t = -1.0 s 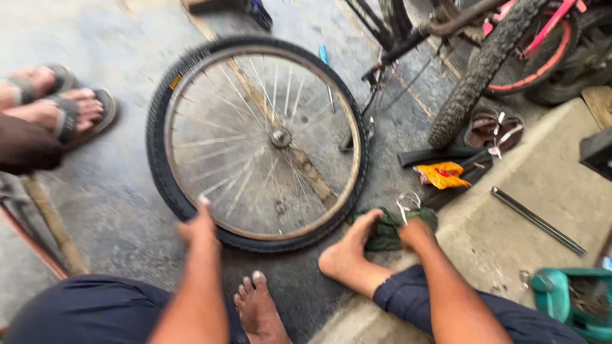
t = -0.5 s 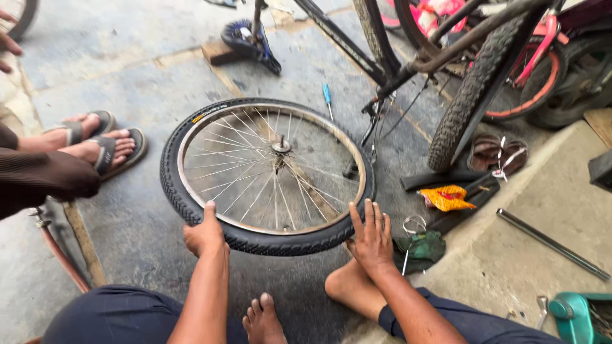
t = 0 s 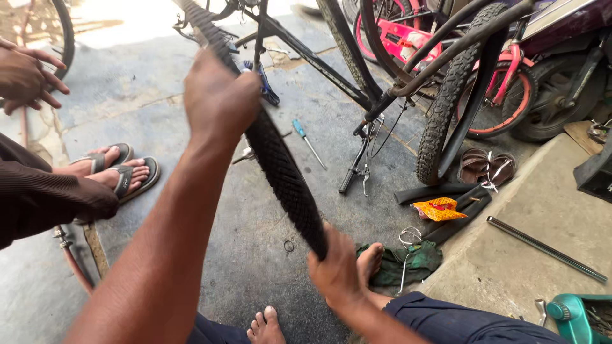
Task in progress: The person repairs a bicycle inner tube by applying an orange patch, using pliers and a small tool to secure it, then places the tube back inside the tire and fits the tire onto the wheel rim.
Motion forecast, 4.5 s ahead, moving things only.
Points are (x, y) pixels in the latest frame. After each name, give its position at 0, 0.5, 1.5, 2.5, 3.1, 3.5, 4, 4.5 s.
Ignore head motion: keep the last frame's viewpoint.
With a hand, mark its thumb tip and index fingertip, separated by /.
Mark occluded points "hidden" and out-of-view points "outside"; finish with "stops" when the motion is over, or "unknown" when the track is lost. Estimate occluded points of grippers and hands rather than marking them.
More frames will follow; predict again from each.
bicycle wheel with black tire: (263, 139) (277, 169) (331, 147) (379, 142) (379, 147) (330, 132) (318, 123) (318, 149)
left hand: (242, 79)/(226, 72) (255, 186)/(238, 136) (333, 85)/(312, 76) (363, 88)/(333, 87) (325, 108)/(311, 93) (346, 91)/(334, 69) (347, 83)/(341, 60) (306, 75)/(315, 54)
right hand: (310, 249)/(318, 228) (284, 191)/(291, 178) (362, 97)/(395, 83) (399, 93)/(429, 83) (403, 110)/(432, 78) (396, 114)/(416, 94) (384, 102)/(404, 76) (365, 125)/(358, 117)

